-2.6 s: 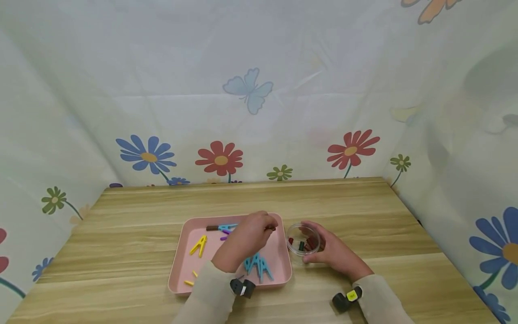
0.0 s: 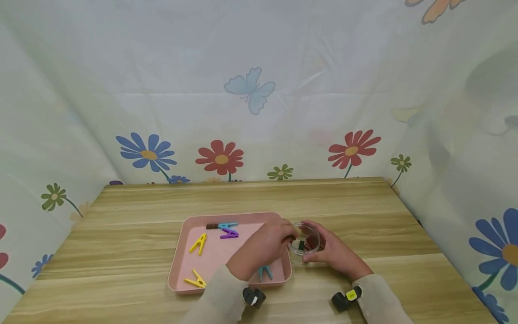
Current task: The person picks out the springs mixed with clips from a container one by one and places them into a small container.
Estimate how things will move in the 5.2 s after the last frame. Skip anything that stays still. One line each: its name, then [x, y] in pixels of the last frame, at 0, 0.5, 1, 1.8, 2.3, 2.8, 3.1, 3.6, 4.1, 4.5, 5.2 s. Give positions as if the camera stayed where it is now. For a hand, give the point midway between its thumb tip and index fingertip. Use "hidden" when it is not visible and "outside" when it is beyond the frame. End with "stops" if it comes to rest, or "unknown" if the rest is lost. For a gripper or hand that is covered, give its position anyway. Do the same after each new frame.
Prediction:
small dark brown spring: [289, 238] [296, 241] [299, 244] [298, 245] hidden hidden hidden hidden hidden hidden hidden
left hand: [292, 236] [293, 238] [296, 241] [294, 242] [293, 241] [292, 237] [289, 235] [279, 227] [266, 219] [256, 218] [241, 216]

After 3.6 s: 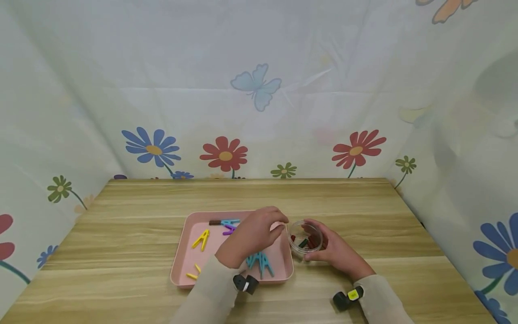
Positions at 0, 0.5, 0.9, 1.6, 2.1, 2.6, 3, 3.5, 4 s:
left hand: [282, 224] [269, 216] [259, 215] [244, 212] [234, 210] [231, 212] [227, 213] [225, 216] [222, 218]

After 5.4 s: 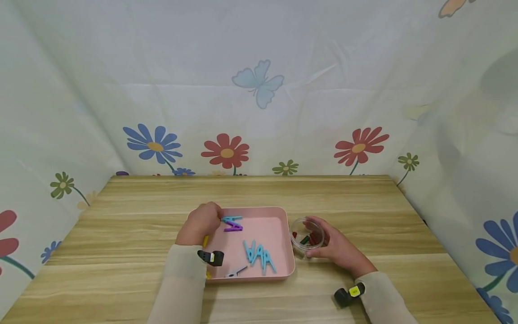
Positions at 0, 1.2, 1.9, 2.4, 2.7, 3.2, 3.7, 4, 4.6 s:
small dark brown spring: hidden hidden hidden [224, 214] [226, 213] [231, 213] [235, 213] [239, 213] [244, 214]
left hand: [217, 219] [218, 220] [219, 216] [221, 214] [222, 212] [228, 212] [232, 212] [234, 212] [242, 214]

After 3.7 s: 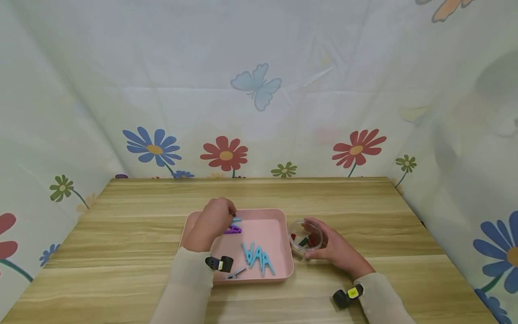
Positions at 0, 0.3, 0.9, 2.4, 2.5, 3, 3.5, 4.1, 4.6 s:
small dark brown spring: [234, 215] [237, 215] [243, 216] [256, 219] [257, 219] [260, 218] [267, 220] [274, 221] [279, 221]
left hand: [231, 214] [233, 214] [240, 216] [253, 218] [254, 218] [258, 217] [264, 219] [272, 221] [279, 221]

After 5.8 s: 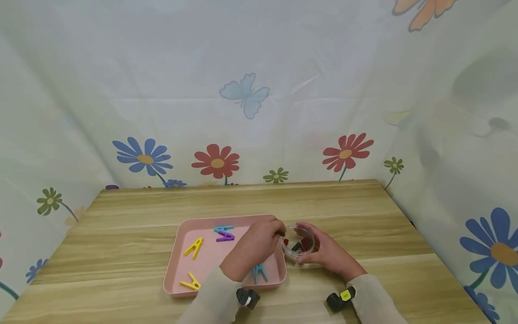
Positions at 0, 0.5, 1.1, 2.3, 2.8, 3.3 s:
small dark brown spring: [281, 233] [283, 236] [286, 239] [290, 240] stops

